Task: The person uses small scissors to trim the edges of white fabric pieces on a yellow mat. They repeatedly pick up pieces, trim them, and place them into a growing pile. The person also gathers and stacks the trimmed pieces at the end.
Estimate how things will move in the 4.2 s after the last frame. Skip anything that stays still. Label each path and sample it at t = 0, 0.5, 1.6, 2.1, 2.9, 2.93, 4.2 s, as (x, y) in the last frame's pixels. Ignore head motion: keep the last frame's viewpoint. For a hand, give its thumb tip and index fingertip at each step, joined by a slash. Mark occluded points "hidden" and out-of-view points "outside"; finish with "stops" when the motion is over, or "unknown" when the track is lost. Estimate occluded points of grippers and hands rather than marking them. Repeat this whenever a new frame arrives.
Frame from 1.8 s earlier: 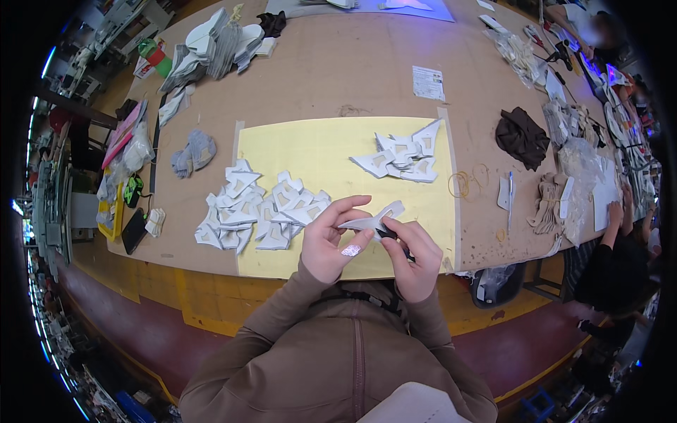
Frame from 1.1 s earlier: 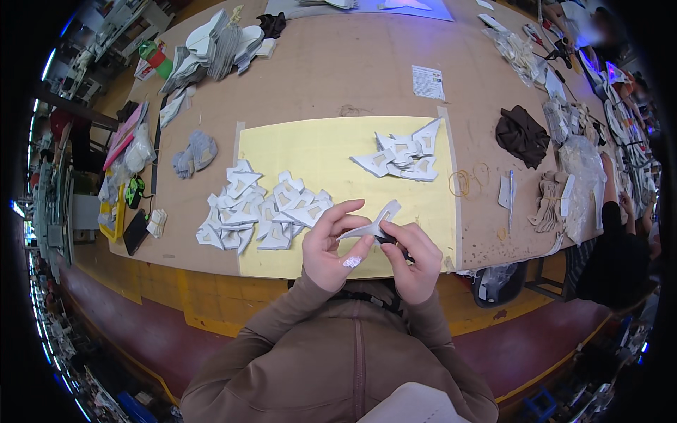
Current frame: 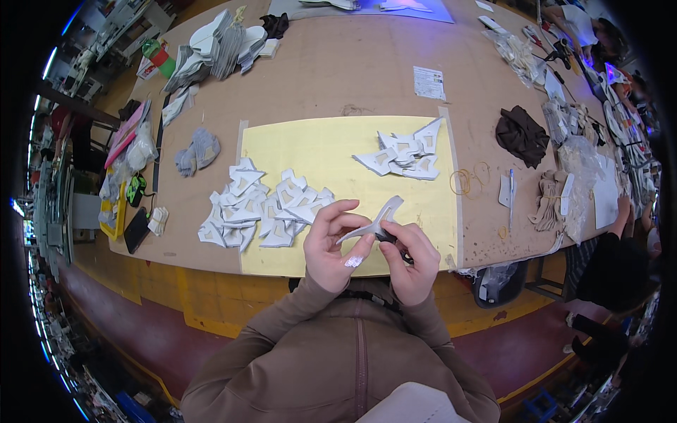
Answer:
small black scissors: (391, 240) (390, 237) (390, 236) hidden hidden hidden (411, 237)
white fabric piece with cutout: (378, 221) (374, 226) (377, 216) (382, 212) (368, 208) (363, 207) (291, 200)
white fabric piece with cutout: (423, 166) (423, 166) (423, 166) (423, 166) (423, 166) (423, 166) (401, 213)
left hand: (371, 240)/(351, 201) (369, 244)/(348, 206) (367, 229)/(345, 194) (372, 232)/(350, 198) (353, 218)/(343, 195) (345, 217)/(337, 198) (386, 233)/(389, 212)
right hand: (381, 243)/(384, 223) (380, 245)/(383, 224) (384, 243)/(386, 225) (381, 237)/(381, 218) (368, 259)/(357, 239) (370, 260)/(359, 237) (404, 242)/(410, 220)

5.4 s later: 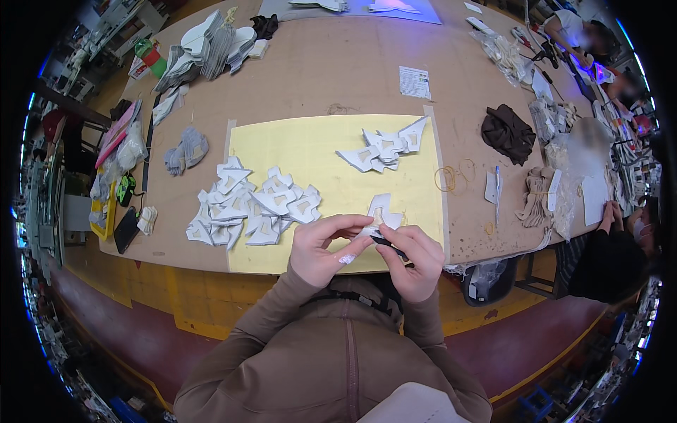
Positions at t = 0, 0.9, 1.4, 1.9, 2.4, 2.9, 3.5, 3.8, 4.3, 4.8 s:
small black scissors: (386, 243) (369, 241) (360, 241) (347, 260) (373, 179) (360, 171) (391, 210) (371, 230) (369, 237) (369, 238)
white fabric piece with cutout: (378, 218) (371, 209) (360, 209) (326, 202) (226, 201) (230, 176) stops
white fabric piece with cutout: (360, 158) (360, 158) (360, 158) (360, 158) (348, 162) (344, 163) (351, 222) (349, 206) (353, 210) (354, 213)
left hand: (366, 243)/(368, 217) (353, 228)/(352, 215) (345, 217)/(342, 198) (314, 213)/(314, 193) (235, 208)/(223, 193) (335, 233)/(346, 213) (347, 226)/(347, 216) (347, 218)/(349, 206) (345, 230)/(346, 220) (347, 234)/(349, 222)
right hand: (380, 246)/(383, 226) (371, 241)/(366, 224) (362, 248)/(352, 230) (354, 268)/(337, 239) (371, 185)/(370, 164) (356, 179)/(363, 163) (371, 218)/(376, 193) (361, 233)/(364, 210) (359, 238)/(359, 215) (359, 241)/(360, 220)

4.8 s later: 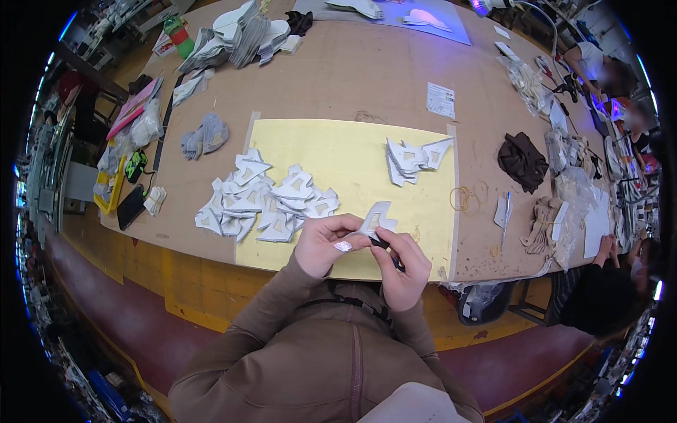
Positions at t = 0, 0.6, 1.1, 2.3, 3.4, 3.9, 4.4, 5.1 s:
small black scissors: (385, 247) (385, 242) hidden (395, 250) (393, 261) (390, 256) (390, 253) (422, 215)
white fabric piece with cutout: (374, 221) (376, 219) (379, 220) (377, 228) (383, 243) (384, 237) (380, 233) (282, 210)
left hand: (363, 241)/(366, 229) (370, 239)/(372, 222) (367, 237)/(371, 223) (363, 242)/(364, 215) (363, 257)/(368, 236) (362, 251)/(365, 227) (364, 241)/(362, 213) (285, 200)/(287, 187)
right hand: (374, 249)/(379, 229) (375, 242)/(383, 223) (375, 245)/(377, 224) (385, 251)/(390, 229) (381, 264)/(387, 243) (384, 259)/(384, 240) (381, 262)/(380, 249) (416, 213)/(423, 180)

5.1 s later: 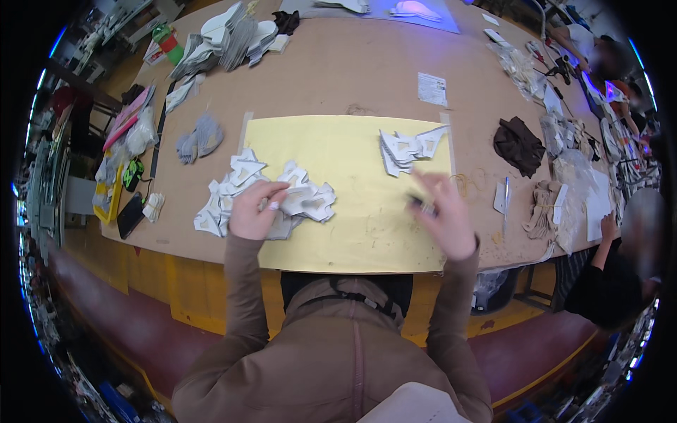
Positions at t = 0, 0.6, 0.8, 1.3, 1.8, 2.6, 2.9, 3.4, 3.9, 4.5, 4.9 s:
small black scissors: (420, 204) (442, 184) (408, 223) (424, 225) (404, 242) (397, 249) (396, 248) (396, 238) (398, 246) (434, 150) (425, 174)
white fabric piece with cutout: (278, 206) (285, 193) stops
white fabric piece with cutout: (428, 142) (422, 192) (386, 225) (393, 235) (380, 226) (379, 223) (379, 224) (380, 222) (382, 214) (252, 189) (243, 196)
white fabric piece with cutout: hidden hidden hidden hidden hidden hidden hidden hidden hidden (410, 148) (391, 179)
left hand: (282, 197)/(283, 184) (348, 225)/(353, 204) (379, 227)/(382, 203) (379, 249)/(378, 237) (370, 241)/(367, 231) (376, 245)/(372, 234) (376, 246)/(373, 236) (375, 244)/(370, 235) (372, 227)/(373, 218) (263, 195)/(254, 178) (339, 209)/(336, 188)
right hand: (413, 203)/(419, 169) (430, 185)/(427, 172) (397, 222)/(393, 200) (398, 220)/(400, 203) (395, 242)/(398, 219) (388, 250)/(391, 227) (387, 250)/(390, 228) (386, 248)/(388, 228) (389, 256)/(388, 241) (415, 160)/(425, 141) (406, 176)/(412, 171)

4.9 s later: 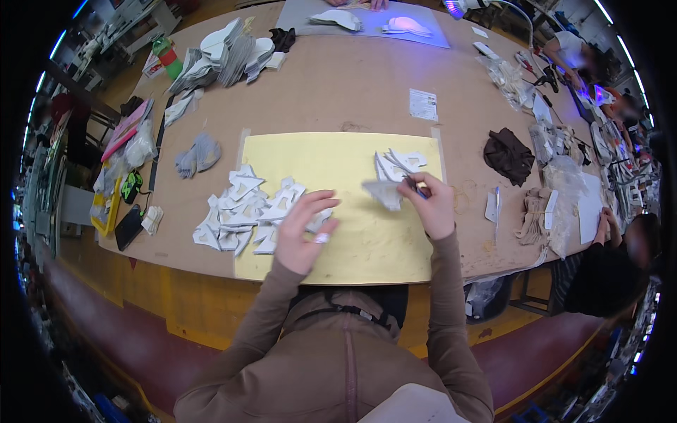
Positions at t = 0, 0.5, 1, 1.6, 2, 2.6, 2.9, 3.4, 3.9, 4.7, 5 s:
small black scissors: (417, 187) (414, 218) (393, 249) (404, 246) (387, 248) (383, 244) (386, 244) (387, 258) stops
white fabric piece with cutout: (384, 192) (378, 226) (373, 236) (373, 228) (370, 220) (374, 222) (372, 225) (378, 225) (375, 225) (368, 238) (366, 238)
white fabric piece with cutout: (388, 198) (381, 229) (368, 210) stops
left hand: (335, 223)/(332, 202) (363, 229)/(361, 224) (360, 235)/(358, 232) (360, 229)/(360, 224) (357, 228)/(356, 215) (364, 242)/(360, 224) (366, 242)/(356, 222) (368, 241)/(355, 218) (363, 234)/(355, 214) (359, 245)/(354, 220) (357, 246)/(350, 222)
right hand: (399, 190)/(405, 184) (400, 219)/(403, 203) (382, 252)/(385, 235) (386, 242)/(390, 226) (377, 249)/(383, 228) (374, 249)/(378, 229) (375, 247)/(381, 227) (383, 247)/(382, 233) (364, 269)/(358, 245) (376, 258)/(379, 239) (376, 261)/(378, 240)

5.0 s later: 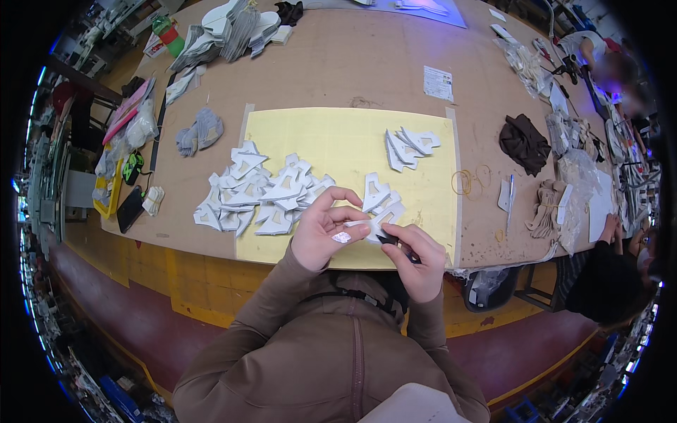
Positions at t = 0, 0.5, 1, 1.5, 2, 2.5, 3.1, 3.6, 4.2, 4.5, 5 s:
small black scissors: (396, 243) (396, 242) (394, 236) (412, 249) (393, 255) (397, 261) (394, 266) (432, 265) (408, 248) (407, 244) (413, 236)
white fabric piece with cutout: (374, 222) (374, 222) (374, 220) (389, 221) (373, 234) (383, 240) (379, 240) (363, 210) (374, 214) (382, 213) (382, 206)
left hand: (364, 230)/(357, 204) (364, 230)/(355, 203) (363, 228)/(355, 202) (373, 231)/(361, 209) (361, 249)/(345, 236) (370, 256)/(354, 243) (367, 254)/(351, 235) (349, 223)/(345, 205) (362, 232)/(351, 203) (373, 227)/(363, 204) (375, 221)/(362, 200)
right hand: (383, 247)/(387, 225) (383, 247)/(385, 225) (385, 245)/(385, 221) (385, 237)/(393, 230) (371, 244)/(380, 242) (377, 253)/(388, 248) (377, 256)/(387, 249) (413, 254)/(422, 256) (386, 234)/(386, 223) (385, 227)/(392, 218) (388, 220)/(393, 214)

